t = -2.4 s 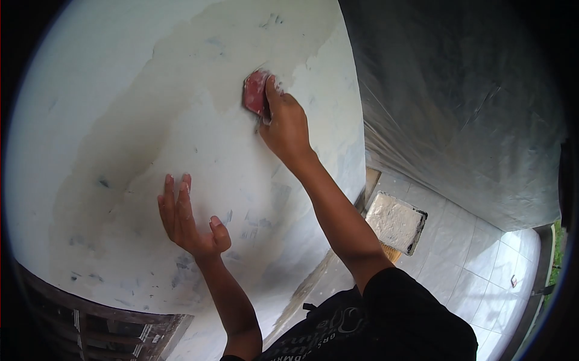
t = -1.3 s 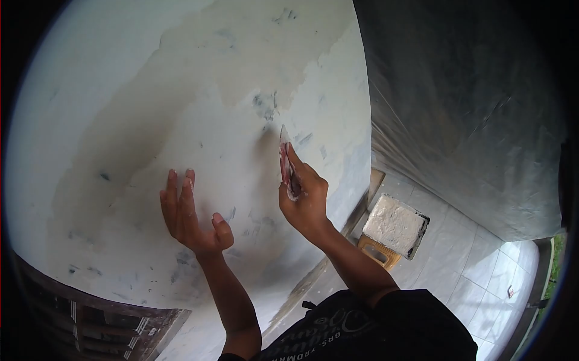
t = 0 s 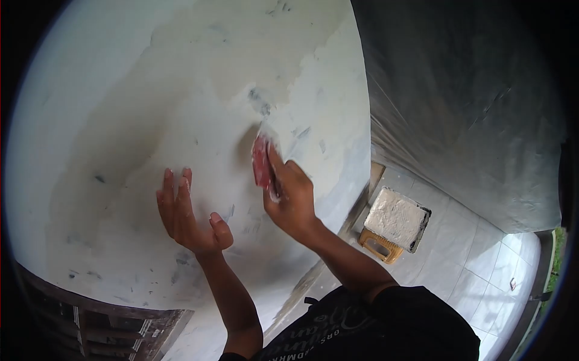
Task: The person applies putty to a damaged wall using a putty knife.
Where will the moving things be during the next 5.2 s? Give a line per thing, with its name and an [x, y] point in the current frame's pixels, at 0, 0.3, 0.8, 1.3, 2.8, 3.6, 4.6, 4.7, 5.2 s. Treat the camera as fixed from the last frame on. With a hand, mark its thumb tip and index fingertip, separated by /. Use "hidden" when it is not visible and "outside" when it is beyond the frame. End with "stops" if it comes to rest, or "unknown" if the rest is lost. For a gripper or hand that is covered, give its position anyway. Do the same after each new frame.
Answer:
red plastic putty knife: [264, 161] [253, 124] [256, 122] [250, 115] [256, 134] [277, 104] [269, 100] [250, 100] [247, 105]
left hand: [209, 209]/[181, 174] [209, 209]/[182, 173] [209, 208]/[182, 173] [210, 207]/[182, 173] [212, 205]/[192, 167] stops
right hand: [270, 181]/[272, 138] [263, 161]/[263, 118] [265, 155]/[267, 112] [261, 150]/[264, 107] [265, 163]/[265, 121] [273, 138]/[283, 95] [271, 134]/[275, 89] [262, 136]/[262, 91] [260, 140]/[259, 95]

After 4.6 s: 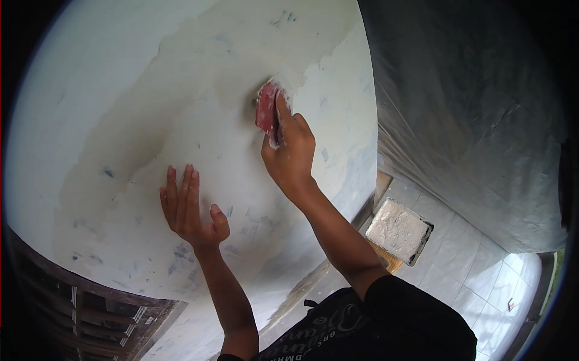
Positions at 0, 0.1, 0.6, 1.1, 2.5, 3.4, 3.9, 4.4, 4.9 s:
red plastic putty knife: [270, 109] [252, 109] [249, 113] [306, 93] [302, 90] [270, 103] [289, 153] [258, 181] [262, 174]
right hand: [271, 142]/[276, 99] [262, 143]/[264, 101] [260, 147]/[261, 104] [301, 118]/[315, 82] [300, 113]/[310, 81] [280, 135]/[281, 95] [292, 179]/[293, 141] [266, 198]/[264, 159] [272, 191]/[271, 151]

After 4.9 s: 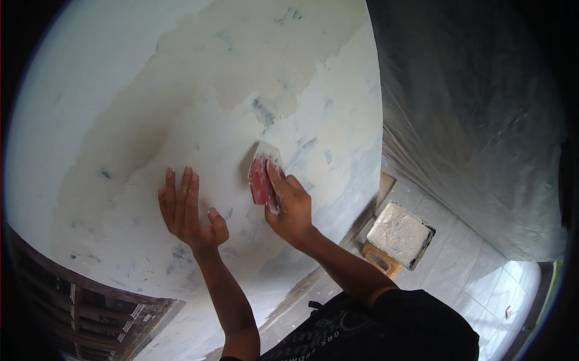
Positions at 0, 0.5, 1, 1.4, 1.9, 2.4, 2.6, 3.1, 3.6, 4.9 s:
red plastic putty knife: [263, 176] [265, 181] [264, 177] [261, 159] [256, 151] [251, 150] [262, 159] [269, 163] [262, 174] [268, 150]
right hand: [272, 194]/[273, 154] [273, 200]/[275, 157] [272, 192]/[274, 151] [269, 179]/[269, 137] [268, 175]/[264, 131] [264, 177]/[261, 132] [271, 180]/[271, 135] [277, 183]/[278, 141] [270, 194]/[270, 150] [279, 176]/[278, 133]

